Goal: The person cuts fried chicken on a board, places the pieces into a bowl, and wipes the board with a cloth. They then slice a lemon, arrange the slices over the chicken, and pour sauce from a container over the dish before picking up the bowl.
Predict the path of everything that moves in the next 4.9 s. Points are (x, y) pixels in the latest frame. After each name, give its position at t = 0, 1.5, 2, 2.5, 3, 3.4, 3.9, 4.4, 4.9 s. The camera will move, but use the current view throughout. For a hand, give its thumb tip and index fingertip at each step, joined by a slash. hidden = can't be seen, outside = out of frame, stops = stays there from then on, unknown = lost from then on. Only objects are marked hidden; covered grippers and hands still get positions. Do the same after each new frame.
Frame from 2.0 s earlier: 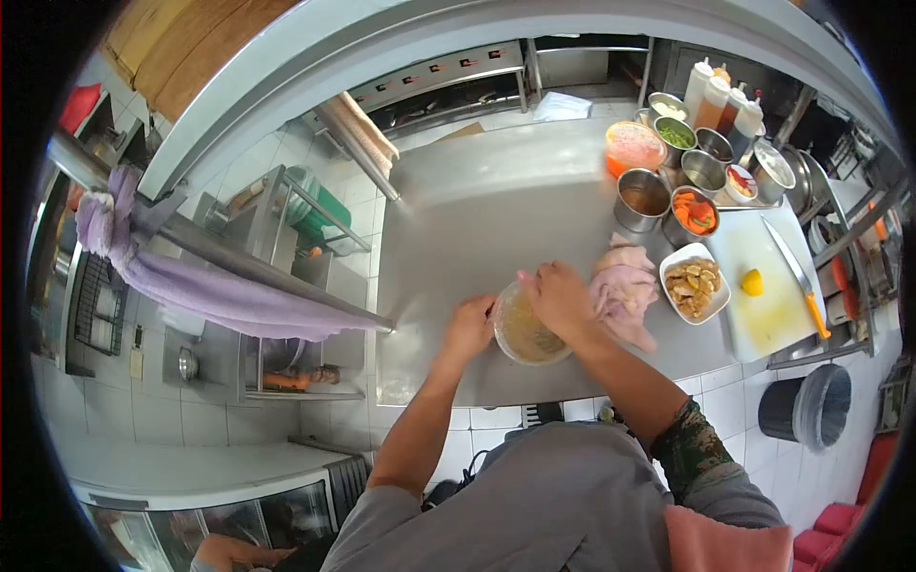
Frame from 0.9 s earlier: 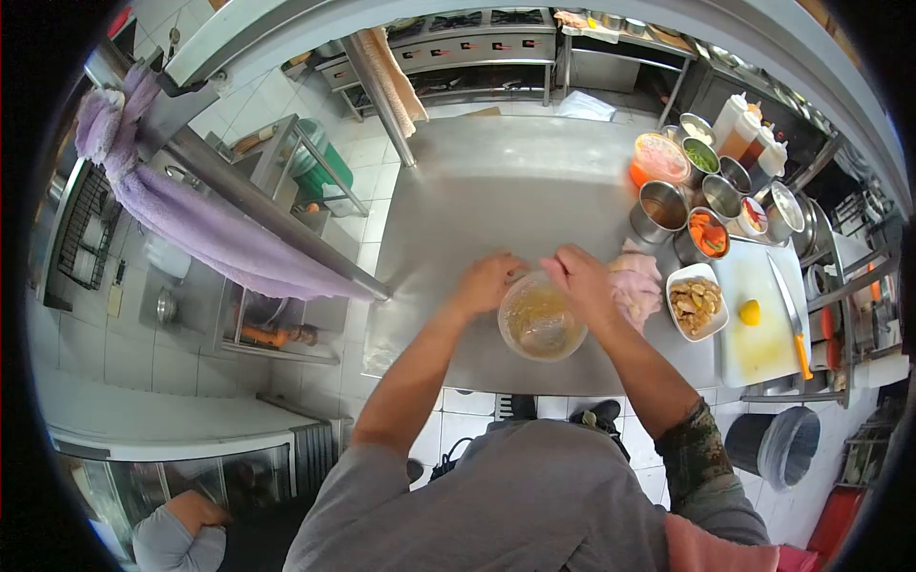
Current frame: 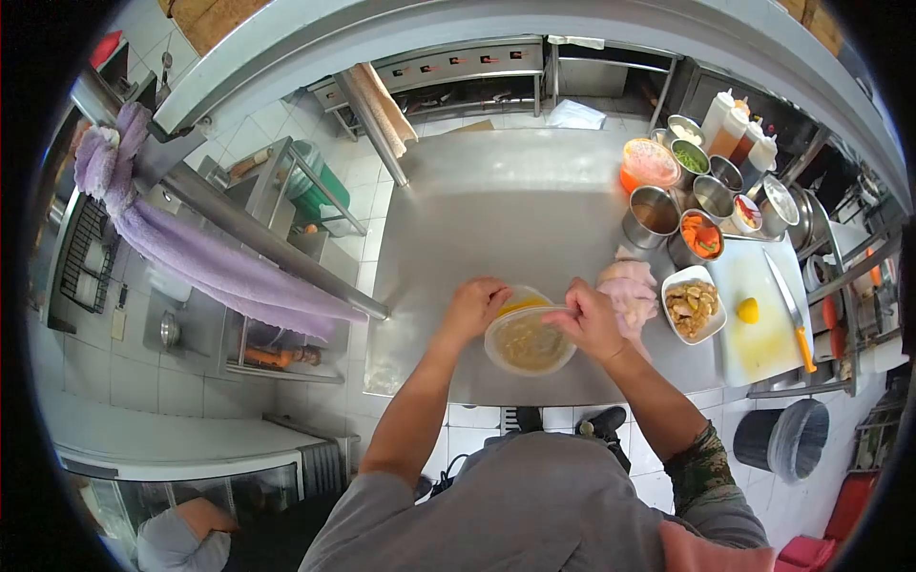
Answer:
clear plastic tub of yellow sauce: (521, 317) (484, 285) (555, 325) (689, 337) (771, 327) (768, 301) (762, 276) stops
round clear plastic lid: (531, 339) (555, 337) (562, 333) (569, 329) stops
left hand: (508, 291)/(506, 288) (444, 273)/(441, 276) (508, 312)/(507, 311) (518, 232)/(517, 218) (451, 387)/(445, 371) (645, 356)/(645, 327) (729, 263)/(734, 244) (725, 259)/(729, 246) (734, 254)/(738, 244)
right hand: (537, 322)/(570, 310) (556, 376)/(562, 363) (595, 346)/(593, 308) (716, 377)/(713, 337) (786, 361)/(791, 332) (786, 331)/(787, 303) (779, 302)/(786, 275) stops

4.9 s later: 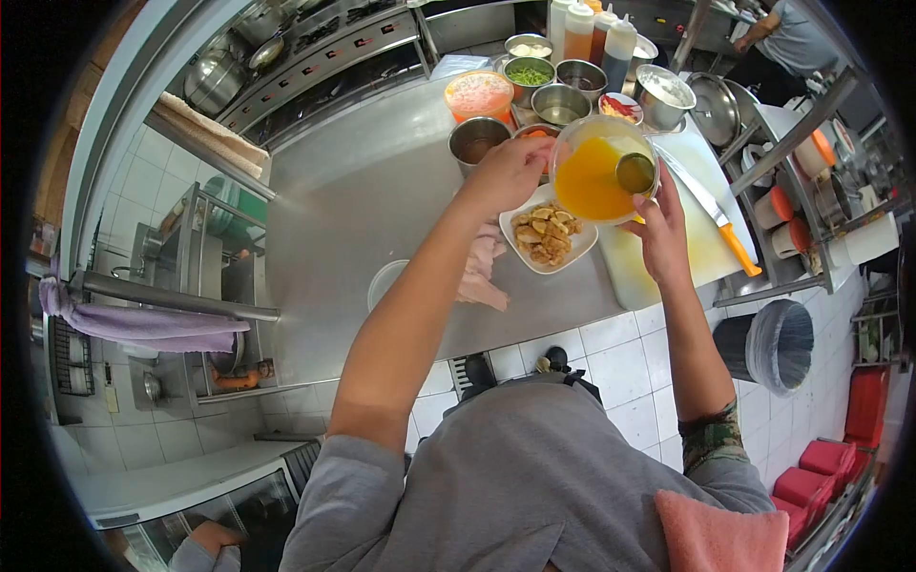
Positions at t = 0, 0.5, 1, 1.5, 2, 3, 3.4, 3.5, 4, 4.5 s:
clear plastic tub of yellow sauce: (604, 170) (611, 163) (613, 159) (592, 166) (592, 177) (591, 169) (574, 171) (572, 170) (581, 161) (609, 165)
left hand: (545, 159)/(556, 145) (556, 152)/(562, 149) (557, 147)/(563, 136) (536, 157)/(545, 142) (534, 167)/(541, 154) (537, 156)/(544, 143) (518, 162)/(524, 146) (515, 162)/(521, 146) (529, 151)/(536, 136) (562, 152)/(570, 142)
right hand: (637, 195)/(655, 160) (643, 188)/(662, 155) (645, 184)/(662, 152) (623, 189)/(644, 154) (623, 200)/(643, 162) (621, 190)/(643, 157) (606, 191)/(626, 155) (604, 189)/(625, 154) (613, 182)/(634, 150) (634, 190)/(657, 160)

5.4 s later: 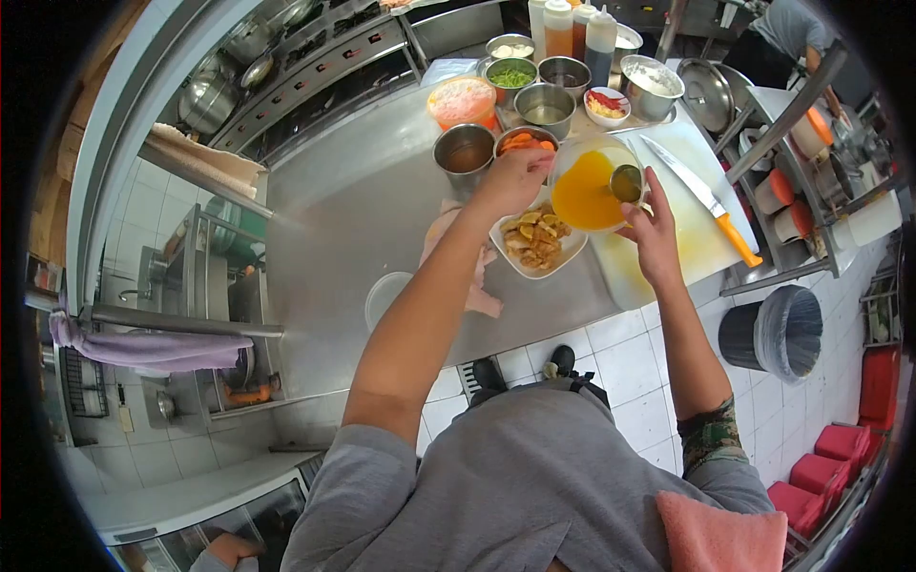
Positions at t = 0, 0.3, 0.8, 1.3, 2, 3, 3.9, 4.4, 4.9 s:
clear plastic tub of yellow sauce: (595, 184) (586, 193) (562, 201) (547, 185) (561, 171) (595, 167) (576, 195) (582, 187) (565, 184)
left hand: (548, 168)/(550, 157) (536, 180)/(539, 169) (512, 191)/(514, 181) (495, 172)/(501, 167) (513, 159)/(516, 150) (551, 151)/(553, 146) (526, 178)/(529, 169) (529, 169)/(531, 160) (514, 171)/(514, 161)
right hand: (625, 205)/(647, 171) (617, 214)/(638, 176) (595, 222)/(614, 178) (581, 203)/(599, 160) (593, 188)/(613, 151) (622, 187)/(643, 156) (607, 215)/(628, 174) (613, 208)/(633, 166) (598, 205)/(617, 160)

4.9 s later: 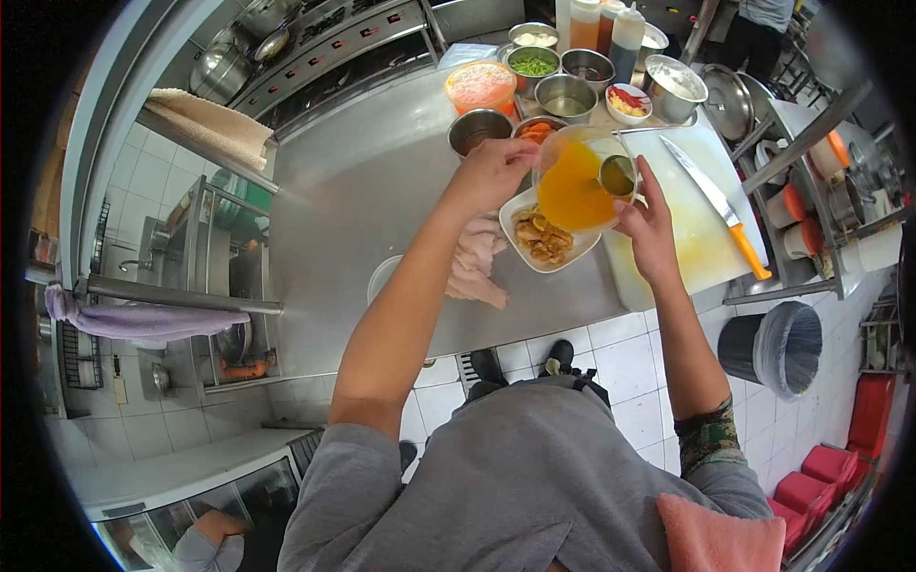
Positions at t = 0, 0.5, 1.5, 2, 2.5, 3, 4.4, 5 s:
clear plastic tub of yellow sauce: (584, 179) (590, 200) (595, 163) (572, 159) (589, 162) (633, 183) (354, 207) (367, 200)
white bowl of fried chicken and lemon: (548, 232) (548, 232) (548, 232) (548, 232) (548, 232) (553, 226) (292, 391) (285, 386)
left hand: (532, 161)/(533, 150) (539, 179)/(541, 171) (545, 142)/(544, 132) (521, 140)/(524, 130) (515, 144)/(518, 135) (507, 216)/(508, 220) (289, 419)/(302, 419) (287, 413)/(299, 411)
right hand: (617, 203)/(638, 160) (621, 222)/(642, 179) (626, 187)/(648, 148) (605, 182)/(624, 141) (631, 175)/(616, 169) (679, 197)/(657, 188) (384, 181)/(382, 184) (385, 188)/(395, 183)

